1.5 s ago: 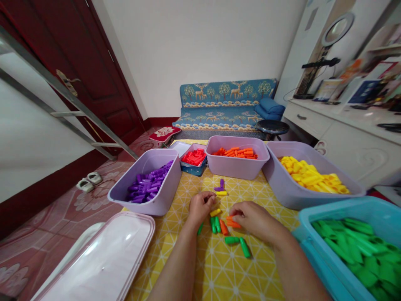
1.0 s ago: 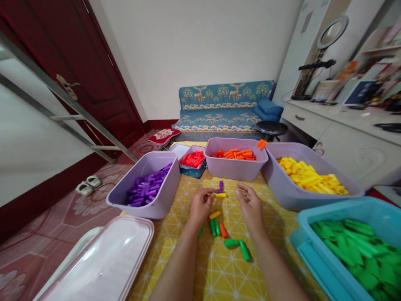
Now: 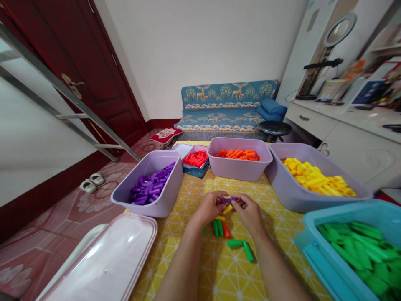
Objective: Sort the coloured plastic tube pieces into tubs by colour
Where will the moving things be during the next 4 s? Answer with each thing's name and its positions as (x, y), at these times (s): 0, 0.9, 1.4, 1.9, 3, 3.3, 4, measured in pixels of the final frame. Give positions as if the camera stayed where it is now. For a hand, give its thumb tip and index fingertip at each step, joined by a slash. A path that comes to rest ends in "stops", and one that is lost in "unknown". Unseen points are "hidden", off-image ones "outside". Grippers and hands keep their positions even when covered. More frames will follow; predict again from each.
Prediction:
purple tube piece: (231, 200) (228, 202) (224, 206) (227, 202) (232, 206) stops
yellow tube piece: (227, 209) (227, 209) (220, 212) (224, 207) (337, 172) hidden hidden
yellow tube piece: (220, 217) (220, 217) (220, 217) hidden (223, 200) stops
left hand: (224, 208)/(230, 196) (174, 168)/(170, 160) (214, 228)/(217, 216) (223, 199)/(221, 208) (220, 196)/(222, 201) (222, 201)/(222, 198) (225, 202)/(223, 200)
right hand: (234, 201)/(231, 197) (231, 202)/(229, 200) (226, 215)/(220, 204) (229, 204)/(225, 203) (226, 205)/(228, 195) (227, 207)/(225, 199) (226, 206)/(224, 201)

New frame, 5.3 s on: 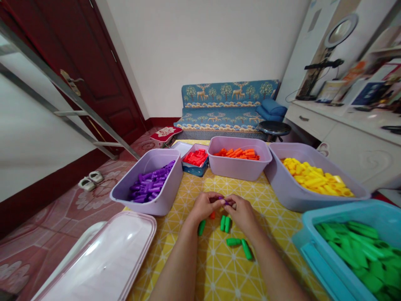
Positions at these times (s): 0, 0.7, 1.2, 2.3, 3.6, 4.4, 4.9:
purple tube piece: (226, 201) (169, 165) hidden (199, 200) hidden hidden hidden
green tube piece: (202, 227) (202, 227) (202, 227) (202, 227) (229, 196) hidden hidden
green double tube piece: (226, 223) (226, 223) (226, 223) (226, 223) (226, 223) (235, 213) (228, 200)
orange tube piece: (212, 216) (212, 216) (212, 216) (212, 216) hidden (228, 209) (226, 206)
left hand: (224, 201)/(225, 199) (173, 169)/(174, 170) (221, 193)/(215, 183) (200, 202)/(205, 196) (230, 194)/(228, 190) (239, 226)/(242, 208) (230, 205)/(228, 208)
right hand: (224, 204)/(223, 203) (229, 201)/(227, 199) (231, 199)/(228, 200) (232, 198)/(229, 200) (230, 198)/(228, 196) (275, 180)/(265, 177) (226, 200)/(225, 194)

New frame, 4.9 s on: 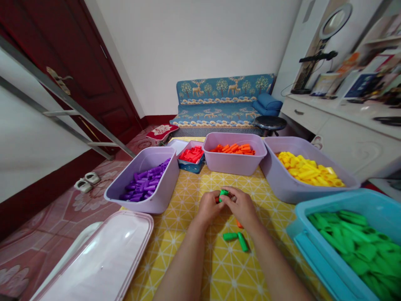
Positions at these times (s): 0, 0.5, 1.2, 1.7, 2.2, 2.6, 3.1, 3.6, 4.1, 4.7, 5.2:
green double tube piece: (223, 195) (344, 187) hidden hidden hidden hidden hidden hidden hidden hidden hidden
orange tube piece: (239, 224) (239, 224) (239, 224) (239, 224) (229, 205) (229, 196) (223, 191) (222, 203) hidden hidden hidden
orange tube piece: (222, 201) (220, 199) hidden hidden (208, 207) (211, 199) (215, 193) (215, 192) (217, 194) (221, 192) (235, 154)
green tube piece: (242, 242) (242, 242) (244, 232) (224, 225) stops
left hand: (226, 200)/(225, 203) (232, 202)/(229, 203) (256, 242)/(259, 220) (220, 193)/(223, 193) (212, 216)/(222, 208) (216, 200)/(218, 197) (217, 195)/(215, 185) (217, 194)/(215, 186) (218, 194)/(217, 192) (220, 197)/(221, 194) (218, 192)/(217, 195)
right hand: (222, 195)/(221, 189) (332, 187)/(311, 176) (293, 181)/(273, 171) (226, 205)/(227, 198) (231, 202)/(229, 198) (228, 200)/(226, 195) (224, 195)/(222, 187) (225, 209)/(220, 204) (227, 187)/(227, 183) (220, 195)/(217, 192) (246, 175)/(243, 170)

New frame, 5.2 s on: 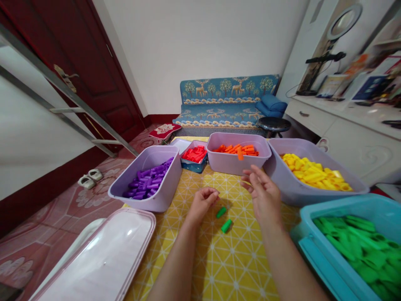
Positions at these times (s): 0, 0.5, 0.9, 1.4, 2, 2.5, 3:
green tube piece: (221, 212) (216, 200) (212, 191) (211, 192) (213, 185) (225, 193) hidden
green tube piece: (226, 226) (231, 220) (224, 194) (223, 201) (347, 188) hidden hidden
left hand: (221, 193)/(220, 195) (233, 226)/(237, 217) (222, 189)/(219, 186) (208, 184)/(211, 182) (215, 185)/(217, 185) (218, 188)/(220, 202) (211, 183)/(220, 188)
right hand: (250, 176)/(247, 171) (233, 190)/(232, 187) (222, 198)/(224, 190) (227, 203)/(220, 198) (323, 185)/(318, 177) (224, 196)/(221, 188) (364, 204)/(322, 176)

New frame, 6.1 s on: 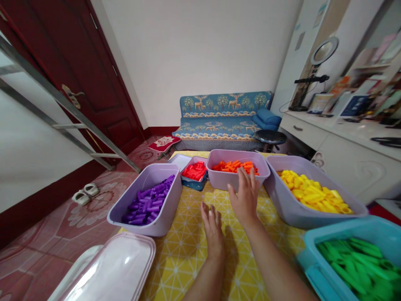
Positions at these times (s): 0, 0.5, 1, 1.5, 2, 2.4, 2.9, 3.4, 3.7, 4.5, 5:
lilac tub of orange pieces: (237, 171) (240, 189) (244, 207) (244, 207) (247, 205) (245, 200) (241, 197) (240, 177) stops
handful of orange tube pieces: hidden hidden (234, 283) (234, 283) (234, 283) (234, 283) (234, 283) (234, 283) (234, 283) (241, 243) (259, 234)
left hand: (208, 212)/(201, 204) (195, 217)/(189, 206) (206, 220)/(198, 209) (204, 219)/(200, 208) (206, 218)/(206, 207) (206, 216)/(206, 207) (203, 211)/(208, 211) (201, 190)/(201, 182) (222, 254)/(218, 236) (233, 245)/(238, 228) (244, 214)/(249, 201)
right hand: (230, 188)/(235, 173) (237, 213)/(230, 210) (254, 263)/(251, 257) (254, 267)/(260, 249) (234, 252)/(231, 227) (230, 206)/(229, 191) (253, 246)/(248, 226) (253, 226)/(253, 213) (259, 264)/(263, 241) (242, 239)/(235, 231) (250, 217)/(252, 207)

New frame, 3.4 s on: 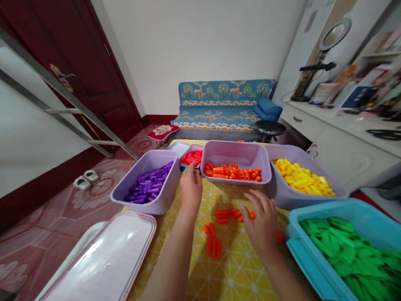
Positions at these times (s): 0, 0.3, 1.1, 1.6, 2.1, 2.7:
handful of orange tube pieces: (226, 226) (226, 226) (230, 215) (241, 195) (237, 169) hidden
left hand: (198, 174)/(198, 167) (215, 228)/(212, 215) (226, 222)/(231, 208) (237, 194)/(242, 183) (232, 166)/(229, 163) (232, 167)/(233, 163)
right hand: (244, 206)/(245, 195) (247, 237)/(252, 218) (234, 217)/(228, 211) (242, 197)/(245, 189) (239, 171)/(240, 164) (235, 222)/(245, 206)

